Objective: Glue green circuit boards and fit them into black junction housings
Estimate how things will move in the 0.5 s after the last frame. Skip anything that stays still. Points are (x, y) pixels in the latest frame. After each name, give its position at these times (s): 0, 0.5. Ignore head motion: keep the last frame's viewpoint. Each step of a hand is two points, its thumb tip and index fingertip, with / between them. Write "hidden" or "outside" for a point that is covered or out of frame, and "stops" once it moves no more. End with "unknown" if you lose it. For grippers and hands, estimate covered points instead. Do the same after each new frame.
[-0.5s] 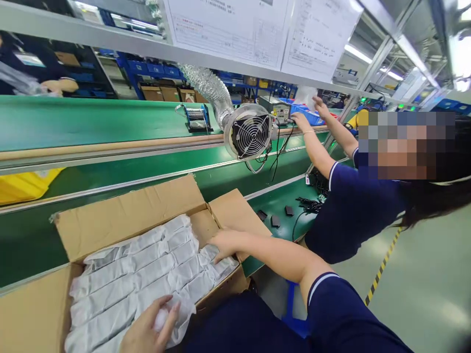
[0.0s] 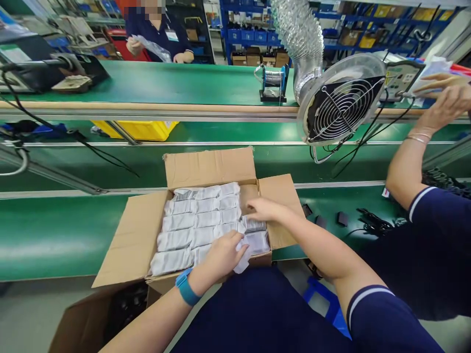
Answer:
white-wrapped junction housing: (252, 223) (269, 214)
right hand: (250, 219)/(249, 212) (265, 220)/(264, 208)

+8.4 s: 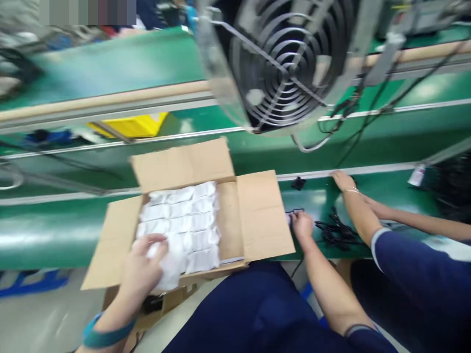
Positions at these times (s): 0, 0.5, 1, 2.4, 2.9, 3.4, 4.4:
bunch of white wrappers: hidden (167, 287) hidden hidden (93, 228) (18, 230) (19, 258)
black housing with white sleeve: hidden hidden (206, 242) (209, 210) (216, 213) (214, 206) (198, 204)
right hand: (292, 213)/(292, 217) (226, 260)/(226, 255) (214, 242)/(213, 244) (214, 202)/(221, 200) (217, 203)/(219, 206) (221, 191)/(226, 195) (197, 187)/(206, 189)

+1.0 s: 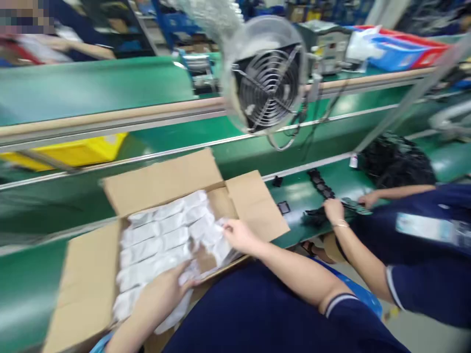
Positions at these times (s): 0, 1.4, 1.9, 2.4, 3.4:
bunch of white wrappers: hidden hidden (107, 233) (24, 247) (13, 286)
black housing with white sleeve: (213, 235) (208, 210) (215, 212) (210, 206) (198, 205)
right hand: (219, 235)/(219, 237) (210, 203)/(215, 201) (213, 204)/(214, 207) (214, 193)/(219, 196) (193, 191)/(201, 191)

